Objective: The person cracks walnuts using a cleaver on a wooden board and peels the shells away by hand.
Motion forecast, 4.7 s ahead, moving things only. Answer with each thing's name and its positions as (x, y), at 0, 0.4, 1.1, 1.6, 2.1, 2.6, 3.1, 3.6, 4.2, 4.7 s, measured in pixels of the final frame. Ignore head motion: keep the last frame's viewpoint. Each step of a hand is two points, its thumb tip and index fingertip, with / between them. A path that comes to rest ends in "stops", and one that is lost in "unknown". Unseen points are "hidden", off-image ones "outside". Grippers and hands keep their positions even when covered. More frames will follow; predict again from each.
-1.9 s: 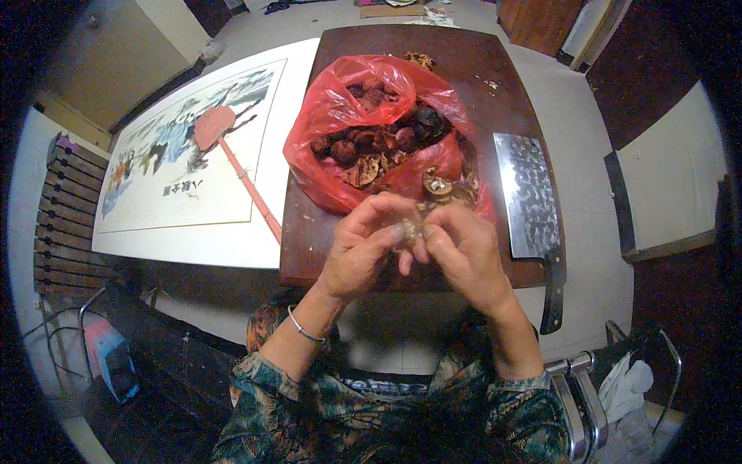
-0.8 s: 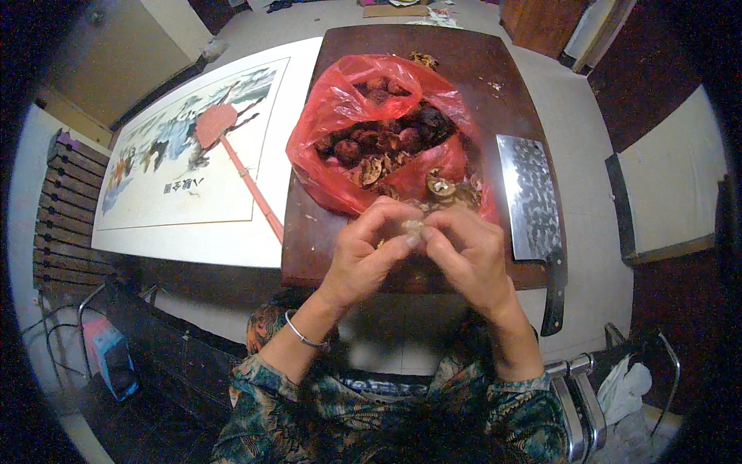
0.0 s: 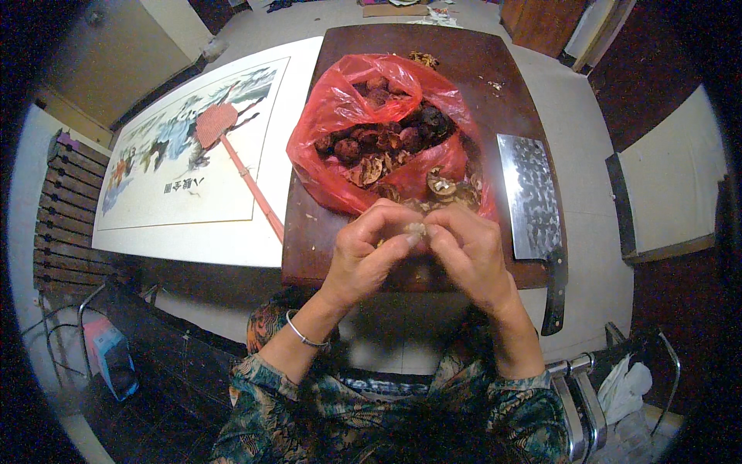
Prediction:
left hand: (413, 240)/(417, 222) (409, 237)/(413, 221) (403, 230)/(408, 209) (413, 239)/(410, 218) (411, 238)/(409, 220) (410, 239)/(408, 221) (405, 237)/(408, 222) (401, 238)/(407, 223) (396, 237)/(401, 224) (403, 226)/(407, 211)
right hand: (430, 230)/(431, 225) (427, 230)/(430, 224) (434, 229)/(434, 221) (428, 233)/(430, 226) (427, 233)/(429, 225) (427, 231)/(428, 227) (428, 231)/(431, 225) (431, 232)/(436, 227) (451, 209)/(450, 207) (443, 226)/(442, 215)

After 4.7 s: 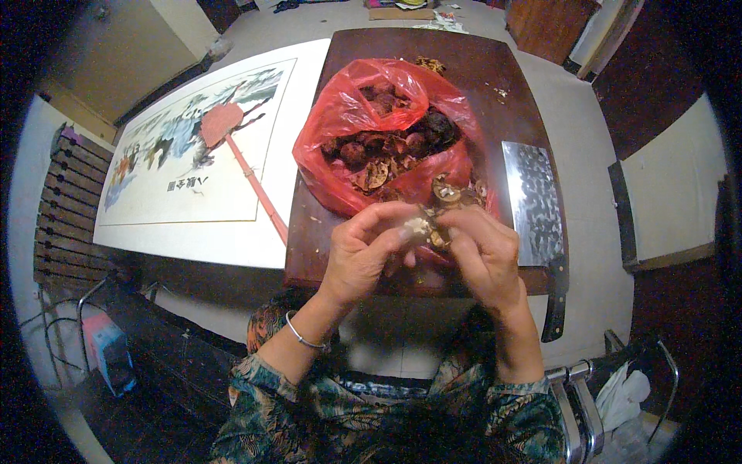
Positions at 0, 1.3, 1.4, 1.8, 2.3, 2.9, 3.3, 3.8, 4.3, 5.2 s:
pale walnut kernel piece: (415, 227) (423, 236) (423, 237) (423, 237) (423, 236) (419, 233) (423, 230) (422, 226) (416, 234) (352, 248)
left hand: (407, 231)/(411, 216) (410, 241)/(412, 232) (410, 241)/(412, 233) (409, 242)/(411, 237) (410, 239)/(410, 232) (400, 222)/(413, 222) (407, 236)/(413, 223) (406, 230)/(410, 214) (407, 234)/(407, 225) (348, 183)/(376, 189)
right hand: (447, 232)/(446, 220) (429, 244)/(430, 234) (429, 245)/(430, 234) (429, 245)/(431, 237) (436, 239)/(433, 234) (434, 239)/(433, 222) (430, 241)/(434, 225) (428, 238)/(431, 227) (425, 242)/(426, 225) (442, 242)/(442, 215)

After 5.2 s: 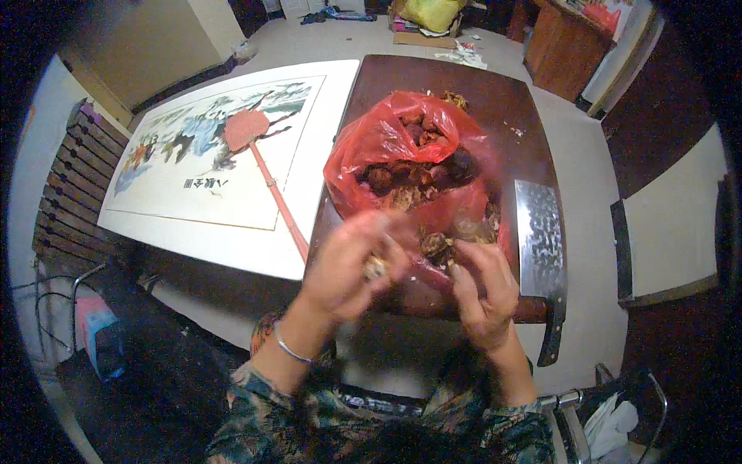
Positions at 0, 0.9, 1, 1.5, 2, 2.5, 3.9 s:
pale walnut kernel piece: (374, 268) (391, 102) (393, 87) stops
cracked walnut piece: hidden (491, 238) (476, 238) (450, 237) (446, 233) (431, 241) (446, 235)
left hand: (379, 207)/(403, 215) (400, 75)/(396, 68) (369, 57)/(367, 53) (441, 236)/(444, 202) (440, 237)/(446, 217) (419, 218)/(435, 220) (444, 242)/(445, 220)
right hand: (459, 269)/(461, 244) (500, 256)/(500, 244) (486, 252)/(488, 237) (463, 246)/(468, 231) (455, 243)/(460, 218) (441, 246)/(444, 226) (466, 238)/(464, 232)

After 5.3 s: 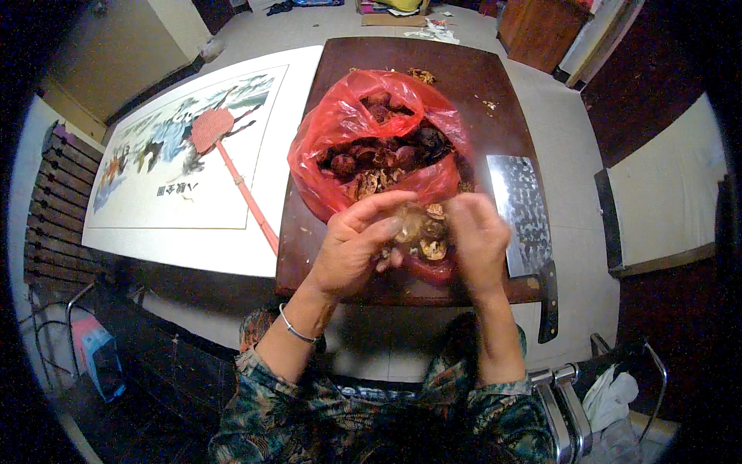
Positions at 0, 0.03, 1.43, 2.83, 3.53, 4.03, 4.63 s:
cracked walnut piece: (403, 225) (406, 224) (418, 225) (399, 235) (393, 202) (409, 209) (461, 160)
left hand: (398, 220)/(410, 199) (399, 220)/(409, 198) (408, 233)/(410, 210) (389, 214)/(405, 220) (379, 189)/(399, 190) (387, 204)/(404, 196) (370, 177)/(384, 175)
right hand: (451, 205)/(451, 202) (445, 206)/(446, 200) (418, 225)/(425, 226) (391, 251)/(414, 235) (430, 206)/(436, 197) (423, 218)/(424, 201) (468, 157)/(469, 154)

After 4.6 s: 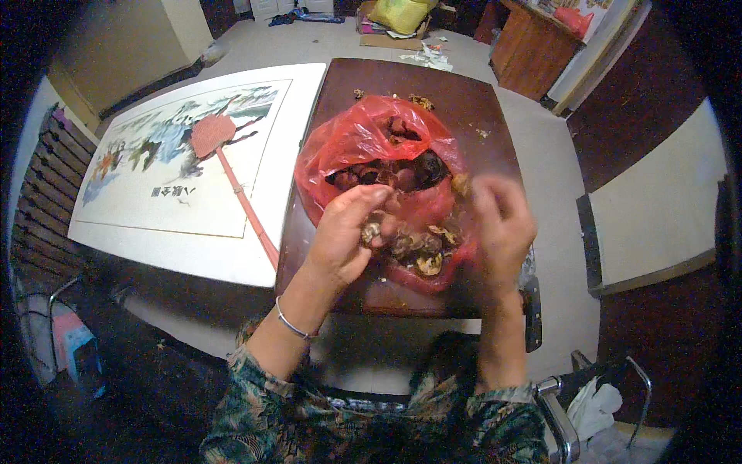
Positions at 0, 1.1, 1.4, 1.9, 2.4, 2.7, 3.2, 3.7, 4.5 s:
cracked walnut piece: (461, 186) (396, 231) (421, 219) (416, 233) (434, 224) (425, 220) (456, 104) hidden hidden
left hand: (378, 196)/(390, 194) (373, 206)/(403, 190) (375, 205)/(406, 198) (409, 233)/(410, 218) (404, 232)/(406, 223) (412, 222)/(413, 213) (427, 220)/(431, 198) (419, 224)/(421, 196) (399, 222)/(403, 220)
right hand: (469, 183)/(469, 180) (407, 236)/(409, 225) (430, 225)/(423, 221) (418, 244)/(424, 228) (432, 231)/(427, 219) (422, 227)/(421, 212) (456, 105)/(459, 99) (465, 97)/(450, 100) (427, 230)/(426, 200)

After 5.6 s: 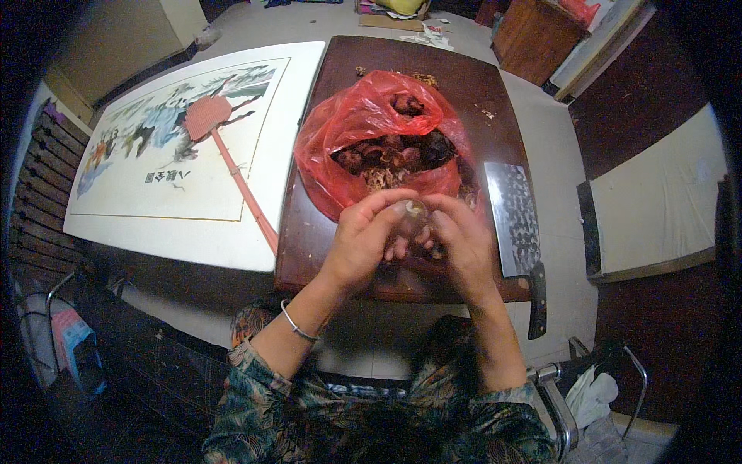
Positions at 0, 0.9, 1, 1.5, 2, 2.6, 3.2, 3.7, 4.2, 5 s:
steel cleaver with black handle: (516, 234) (516, 234) (516, 234) (516, 234) (516, 234) (516, 234) (523, 239) (553, 258) (462, 333) (335, 287)
cracked walnut piece: (413, 212) (421, 213) (422, 214) (424, 205) (454, 103) hidden hidden hidden hidden hidden
left hand: (400, 207)/(414, 198) (405, 209)/(407, 200) (410, 210)/(410, 202) (400, 203)/(404, 192) (411, 226)/(425, 203) (346, 188)/(357, 158) (347, 178)/(353, 165) (350, 156)/(335, 162) (351, 260)/(342, 223) (332, 261)/(296, 218)
right hand: (434, 213)/(424, 202) (428, 220)/(431, 205) (432, 220)/(434, 208) (450, 213)/(454, 202) (462, 102)/(465, 101) (519, 257)/(523, 242) (528, 285)/(543, 262) (542, 301)/(553, 275) (436, 360)/(433, 343) (375, 331)/(379, 306)

